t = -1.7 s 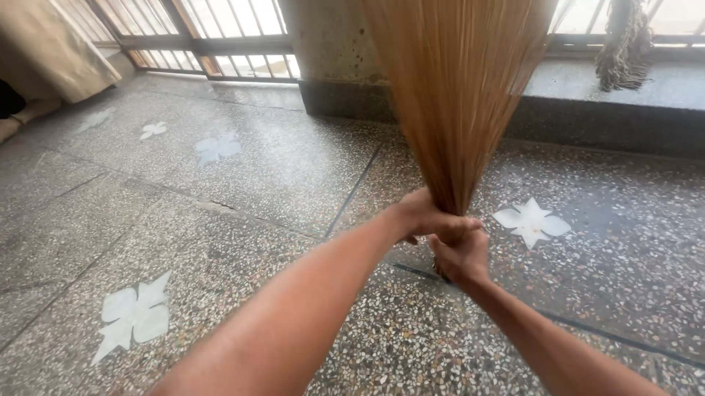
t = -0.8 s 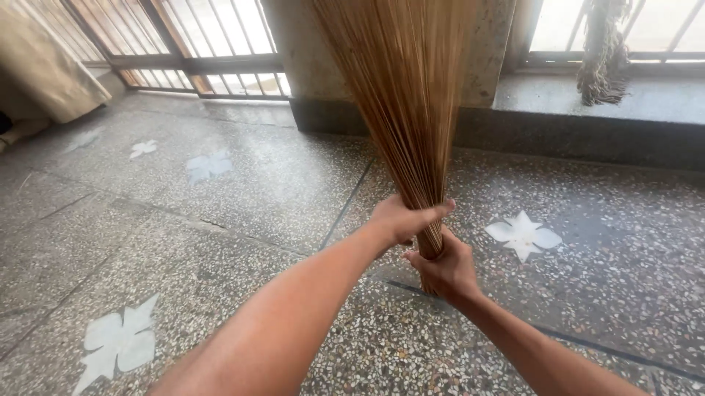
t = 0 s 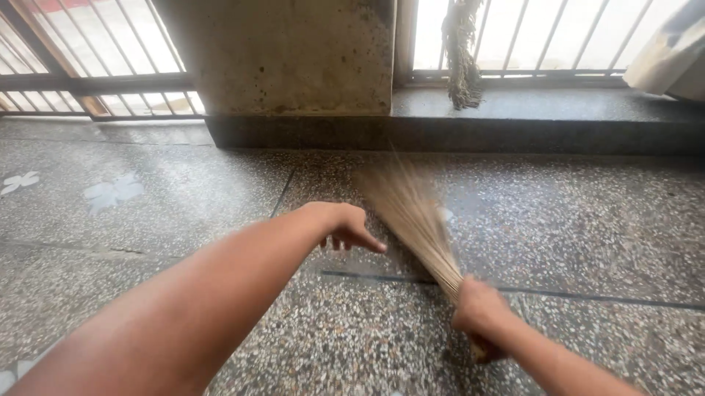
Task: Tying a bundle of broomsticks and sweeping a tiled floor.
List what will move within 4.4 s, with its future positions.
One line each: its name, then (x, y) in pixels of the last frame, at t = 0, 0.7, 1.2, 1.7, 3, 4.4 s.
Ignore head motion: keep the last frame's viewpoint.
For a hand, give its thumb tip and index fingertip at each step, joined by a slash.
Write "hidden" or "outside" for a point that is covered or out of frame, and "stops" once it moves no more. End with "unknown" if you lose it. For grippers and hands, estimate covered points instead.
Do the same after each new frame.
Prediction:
tan stick broom: (427, 244) (421, 224) (323, 273) (284, 349) (240, 281) (164, 336)
left hand: (396, 245)/(364, 244) (325, 318)/(310, 299) (312, 353)/(284, 330) outside (171, 381)/(157, 364) outside/(23, 367)
right hand: (471, 315)/(480, 294) (435, 286)/(450, 267) (406, 314)/(401, 289) (379, 331)/(364, 318) (304, 320)/(307, 304) (239, 336)/(241, 332)

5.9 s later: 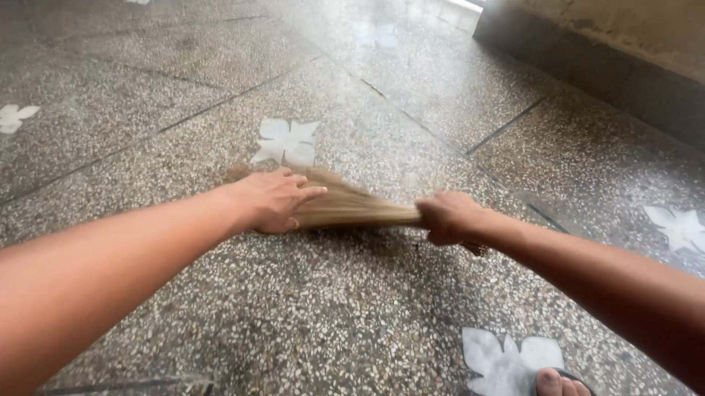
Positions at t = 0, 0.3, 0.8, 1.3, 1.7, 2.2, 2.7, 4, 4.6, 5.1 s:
tan stick broom: (358, 209) (382, 179) (471, 202) (475, 260) (586, 341) outside outside outside outside outside
left hand: (291, 230)/(323, 188) (327, 218)/(358, 172) (501, 188)/(500, 160) (587, 190)/(567, 183) (673, 281)/(664, 262) outside outside outside outside outside
right hand: (426, 223)/(426, 221) (457, 207)/(463, 208) (549, 271)/(551, 256) (613, 336)/(613, 317) outside outside outside outside outside outside

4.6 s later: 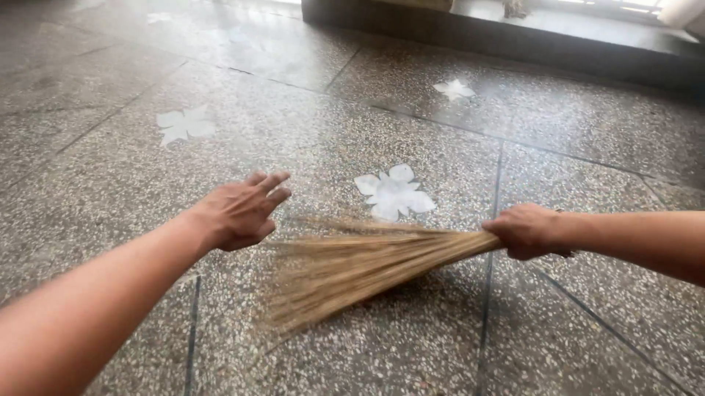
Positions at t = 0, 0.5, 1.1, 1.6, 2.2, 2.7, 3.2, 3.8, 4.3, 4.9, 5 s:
tan stick broom: (402, 255) (359, 279) (367, 224) (349, 242) (367, 302) (406, 334) (598, 325) outside outside outside outside
left hand: (270, 218)/(287, 188) (243, 225)/(266, 183) (271, 240)/(298, 205) (209, 349)/(244, 293) (274, 305)/(304, 257) (380, 261)/(407, 229) (475, 279)/(512, 262) outside outside outside outside
right hand: (505, 241)/(502, 241) (465, 278)/(466, 277) (449, 258)/(449, 255) (423, 255)/(428, 255) (467, 312)/(463, 308) (548, 372)/(544, 353) outside outside outside outside outside

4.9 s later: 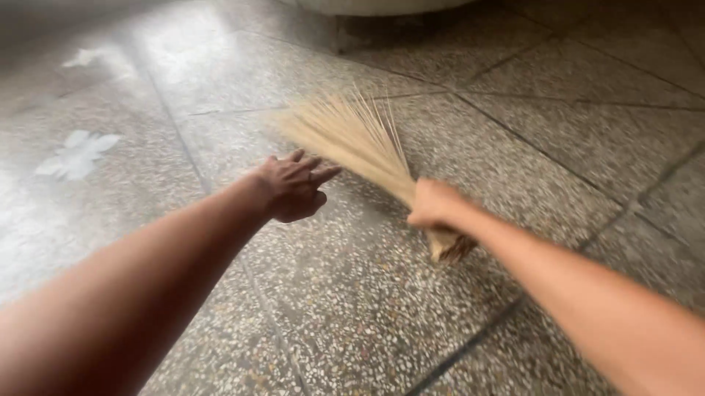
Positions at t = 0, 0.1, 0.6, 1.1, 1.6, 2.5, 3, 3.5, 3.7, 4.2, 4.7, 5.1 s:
tan stick broom: (378, 166) (402, 146) (437, 132) (415, 148) (398, 167) (390, 173) (386, 180) (379, 206) (369, 229) (235, 295) outside outside
left hand: (327, 201)/(340, 173) (323, 195)/(337, 166) (336, 193)/(358, 169) (312, 211)/(332, 173) (353, 183)/(368, 146) (361, 219)/(375, 181) (347, 252)/(356, 211) (321, 267)/(312, 217) (292, 270)/(280, 218) (123, 382)/(95, 322) outside outside
right hand: (419, 219)/(430, 205) (431, 209)/(445, 193) (445, 211)/(468, 193) (429, 220)/(449, 203) (438, 245)/(454, 222) (453, 245)/(463, 217) (432, 246)/(444, 221) (421, 270)/(433, 250) (390, 299)/(409, 266) (278, 364)/(287, 318) outside outside

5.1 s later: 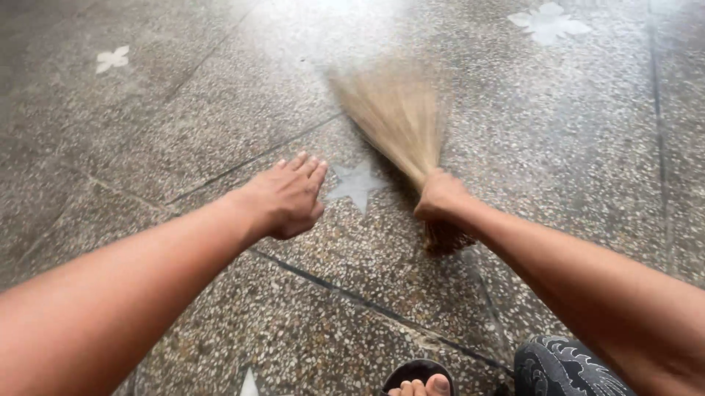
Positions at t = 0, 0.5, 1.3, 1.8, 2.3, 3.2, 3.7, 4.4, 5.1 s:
tan stick broom: (411, 154) (281, 181) (173, 217) (138, 221) (78, 215) (155, 153) (180, 156) (222, 141) (197, 120)
left hand: (326, 197)/(326, 158) (195, 258)/(202, 215) (117, 235)/(131, 197) (60, 233)/(85, 201) outside/(21, 248) (95, 168)/(122, 146) (106, 145)/(136, 131) (141, 114)/(148, 110) (94, 199)/(97, 188)
right hand: (428, 208)/(443, 186) (350, 228)/(351, 214) (241, 238)/(243, 222) (197, 243)/(197, 236) (150, 220)/(152, 211) (201, 175)/(204, 162) (218, 184)/(224, 168) (266, 160)/(263, 151) (243, 144)/(248, 140)

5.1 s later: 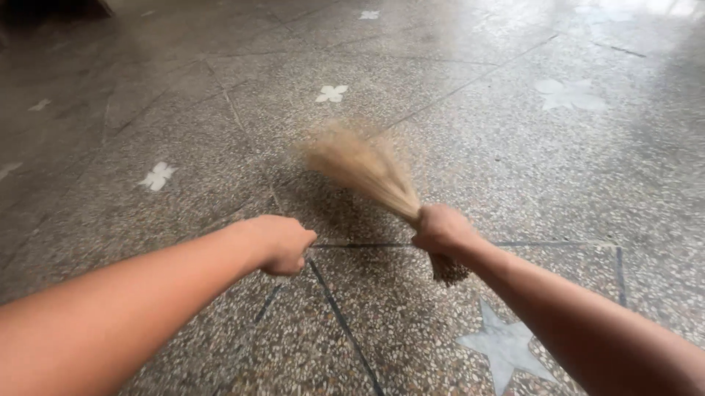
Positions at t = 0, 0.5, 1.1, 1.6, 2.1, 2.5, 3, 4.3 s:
tan stick broom: (391, 198) (372, 218) (294, 221) (307, 210) (328, 174) (359, 156) (355, 151) (268, 184)
left hand: (298, 264)/(299, 247) (279, 226)/(285, 220) (281, 209)/(284, 202) (273, 224)/(270, 216) (268, 191)/(264, 182) (268, 200)/(269, 190) (268, 187)/(272, 180) (232, 180)/(237, 173)
right hand: (425, 238)/(430, 233) (398, 255)/(405, 251) (341, 234)/(344, 231) (355, 219)/(358, 219) (369, 198)/(372, 194) (391, 180)/(394, 180) (382, 182)/(388, 177) (318, 189)/(322, 191)

